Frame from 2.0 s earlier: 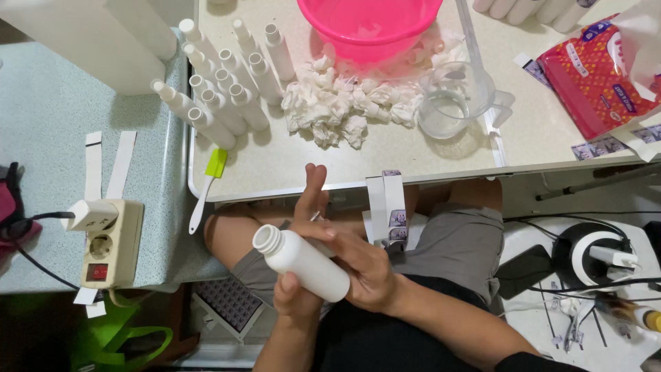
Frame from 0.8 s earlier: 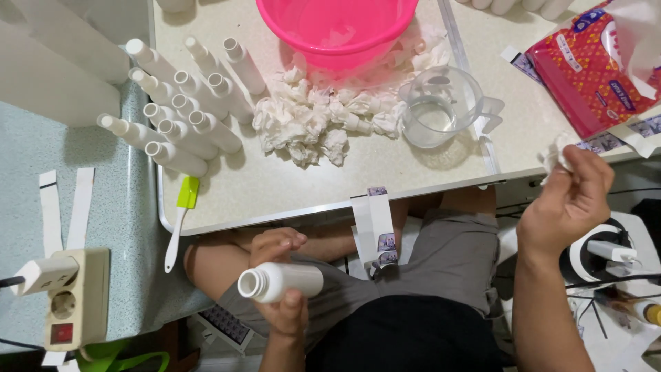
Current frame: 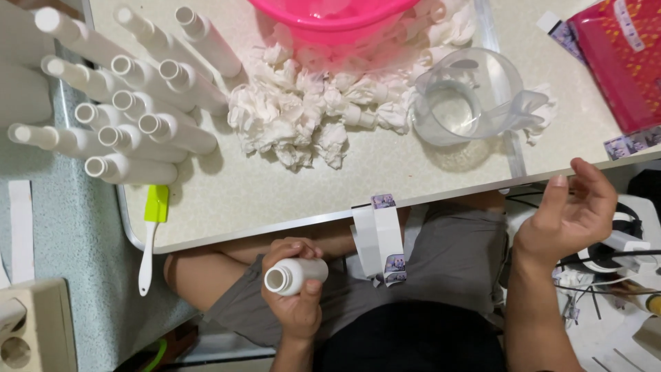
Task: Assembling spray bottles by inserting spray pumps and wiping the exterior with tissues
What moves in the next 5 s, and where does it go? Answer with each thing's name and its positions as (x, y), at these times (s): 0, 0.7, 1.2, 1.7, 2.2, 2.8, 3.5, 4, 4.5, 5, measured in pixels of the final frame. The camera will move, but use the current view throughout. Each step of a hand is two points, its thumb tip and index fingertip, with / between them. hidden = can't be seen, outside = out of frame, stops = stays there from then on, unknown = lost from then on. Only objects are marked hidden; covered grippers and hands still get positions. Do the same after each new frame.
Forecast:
white plastic bottle: (297, 275) (301, 269) (302, 271) (298, 274) (291, 275) (305, 276) (319, 290) (367, 323) (371, 344) (373, 344)
white spray pump with dip tube: (359, 117) (359, 117) (359, 117) (359, 117) (374, 135) (534, 302) (561, 363) (409, 366) outside outside
left hand: (313, 281)/(301, 250) (323, 271)/(310, 245) (324, 273)/(312, 248) (322, 277)/(309, 248) (318, 275)/(304, 251) (346, 274)/(312, 251) (362, 293)/(327, 270) (410, 335)/(387, 295) (411, 353)/(392, 308) (418, 357)/(393, 311)
right hand: (563, 176)/(581, 166) (478, 235)/(474, 204) (481, 207)/(500, 181) (359, 138)/(368, 109) (368, 147)/(382, 120) (516, 305)/(516, 272) (540, 367)/(540, 327) outside/(402, 344) outside outside

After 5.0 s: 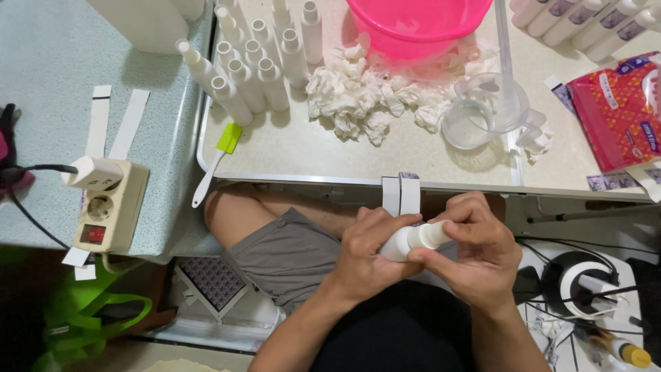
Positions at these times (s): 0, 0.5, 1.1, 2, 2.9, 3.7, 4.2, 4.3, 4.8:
white plastic bottle: (398, 245) (393, 243) (393, 241) (397, 259) (384, 244) (411, 265) (413, 260) (413, 256) (410, 254)
white spray pump with dip tube: (433, 235) (422, 232) (423, 230) (429, 238) (389, 182) (437, 246) (445, 252) (445, 247) (435, 240)
crumpled white tissue: (536, 145) (536, 145) (536, 145) (536, 145) (539, 146) (436, 237) (450, 235) (450, 232) (428, 195)
left hand: (431, 258)/(418, 219) (428, 252)/(412, 214) (427, 251)/(413, 214) (426, 281)/(429, 251) (394, 224)/(416, 222) (433, 277)/(427, 255) (442, 276)/(425, 235) (440, 272)/(424, 234) (425, 247)/(421, 236)
right hand: (411, 256)/(449, 229) (410, 245)/(441, 225) (411, 247)/(442, 228) (431, 256)/(440, 240) (544, 149)/(541, 138) (445, 246)/(446, 232) (462, 251)/(460, 227) (459, 243)/(464, 233) (434, 220)/(440, 198)

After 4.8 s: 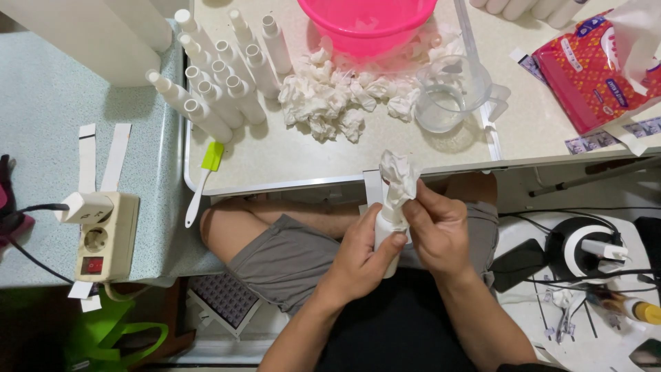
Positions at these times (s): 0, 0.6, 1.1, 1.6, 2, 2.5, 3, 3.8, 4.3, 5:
white plastic bottle: (388, 240) (381, 268) (391, 287) (394, 240) (383, 222) (400, 256) (392, 266) (388, 270) stops
white spray pump with dip tube: (403, 222) (399, 219) (421, 253) (414, 215) (419, 216) (425, 218) (415, 236) (414, 242) (407, 240) hidden
crumpled white tissue: (399, 181) (385, 204) (414, 239) (409, 204) (396, 185) (445, 190) (426, 223) (424, 231) (416, 223) (414, 236)
left hand: (400, 231)/(398, 222) (372, 242)/(412, 266) (385, 276)/(424, 275) (409, 246)/(410, 223) (402, 227)/(385, 202) (415, 254)/(421, 251) (409, 256)/(411, 266) (399, 265)/(415, 260) (402, 266)/(407, 273) (398, 263)/(405, 277)
right hand: (409, 204)/(410, 182) (409, 218)/(385, 214) (438, 262)/(400, 246) (416, 226)/(403, 220) (399, 201)/(388, 189) (460, 192)/(434, 172) (440, 224)/(426, 211) (437, 233)/(435, 229) (427, 231)/(423, 220) (425, 247)/(416, 221)

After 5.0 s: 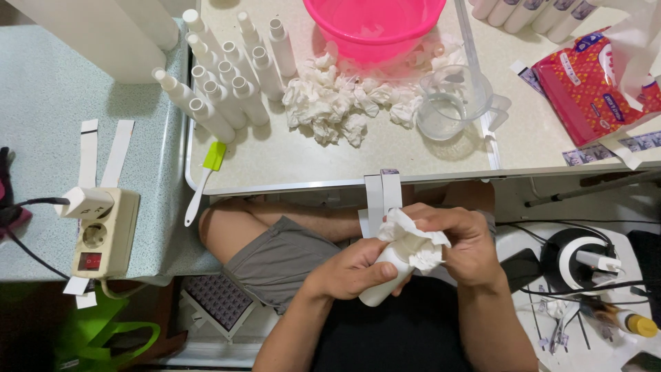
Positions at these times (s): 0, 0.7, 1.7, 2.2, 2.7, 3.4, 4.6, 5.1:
white plastic bottle: (385, 277) (393, 296) (386, 290) (386, 285) (386, 279) (393, 279) (393, 266) (384, 238)
white spray pump with dip tube: hidden hidden hidden hidden hidden hidden (412, 231) (400, 204)
crumpled white tissue: (415, 241) (440, 263) (421, 250) (422, 238) (423, 233) (423, 239) (423, 210) (417, 206)
left hand: (399, 268)/(405, 281) (395, 282)/(418, 300) (390, 273)/(423, 289) (392, 268)/(418, 282) (395, 263)/(423, 269) (405, 270)/(413, 281) (404, 254)/(411, 266) (395, 233)/(403, 220)
right hand: (426, 252)/(418, 226) (466, 272)/(445, 250) (428, 261)/(431, 241) (430, 255)/(439, 234) (428, 245)/(440, 227) (419, 259)/(426, 228) (444, 224)/(437, 204) (431, 221)/(429, 182)

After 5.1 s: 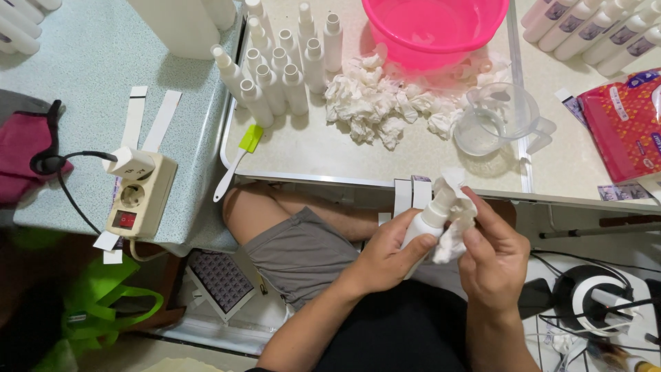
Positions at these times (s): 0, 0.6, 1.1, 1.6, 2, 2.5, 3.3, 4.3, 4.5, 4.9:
white plastic bottle: (416, 241) (410, 230) (428, 243) (417, 294) (412, 286) (414, 279) (420, 273) (416, 266) stops
white spray pump with dip tube: (438, 210) (444, 217) (450, 224) hidden hidden hidden (441, 239) (434, 227) (445, 230) (449, 228)
crumpled white tissue: (454, 214) (429, 220) (479, 202) (456, 257) (451, 246) (455, 229) (449, 220) (443, 208) (458, 214) (488, 214)
left hand: (431, 237)/(437, 226) (426, 240)/(427, 217) (445, 250)/(444, 224) (435, 288)/(431, 304) (422, 272)/(434, 285) (424, 266)/(441, 272) (429, 257)/(440, 263) (421, 250)/(440, 261) (430, 257)/(441, 267) (431, 255)/(441, 266)
right hand: (468, 230)/(469, 193) (441, 238)/(448, 209) (491, 222)/(523, 215) (477, 289)/(479, 269) (483, 269)/(460, 229) (473, 243)/(482, 234) (462, 241)/(478, 220) (455, 244)/(461, 224) (463, 251)/(470, 237) (485, 226)/(511, 217)

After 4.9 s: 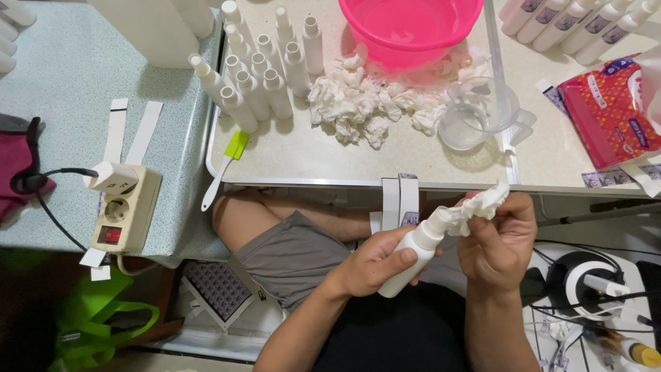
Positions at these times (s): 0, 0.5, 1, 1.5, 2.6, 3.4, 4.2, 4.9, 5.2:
white plastic bottle: (406, 263) (406, 276) (404, 274) (405, 278) (409, 236) (349, 205) (367, 206) (352, 212) (375, 211)
white spray pump with dip tube: (435, 224) (428, 242) (435, 228) (432, 241) (429, 205) (330, 163) (356, 174) (338, 174) (375, 176)
crumpled white tissue: (474, 208) (439, 227) (465, 219) (451, 223) (454, 209) (363, 240) (378, 214) (361, 236) (379, 218)
left hand: (418, 252)/(429, 263) (415, 255)/(435, 272) (408, 252)/(439, 268) (406, 257)/(441, 274) (423, 237)/(425, 216) (317, 202)/(349, 181) (353, 215)/(371, 182) (330, 220)/(349, 185) (359, 206)/(378, 190)
right hand: (472, 220)/(496, 210) (474, 217)/(433, 209) (455, 230)/(447, 210) (453, 237)/(438, 223) (443, 217)/(451, 206) (374, 238)/(366, 232) (380, 222)/(376, 214) (368, 235)/(363, 225) (383, 219)/(384, 208)

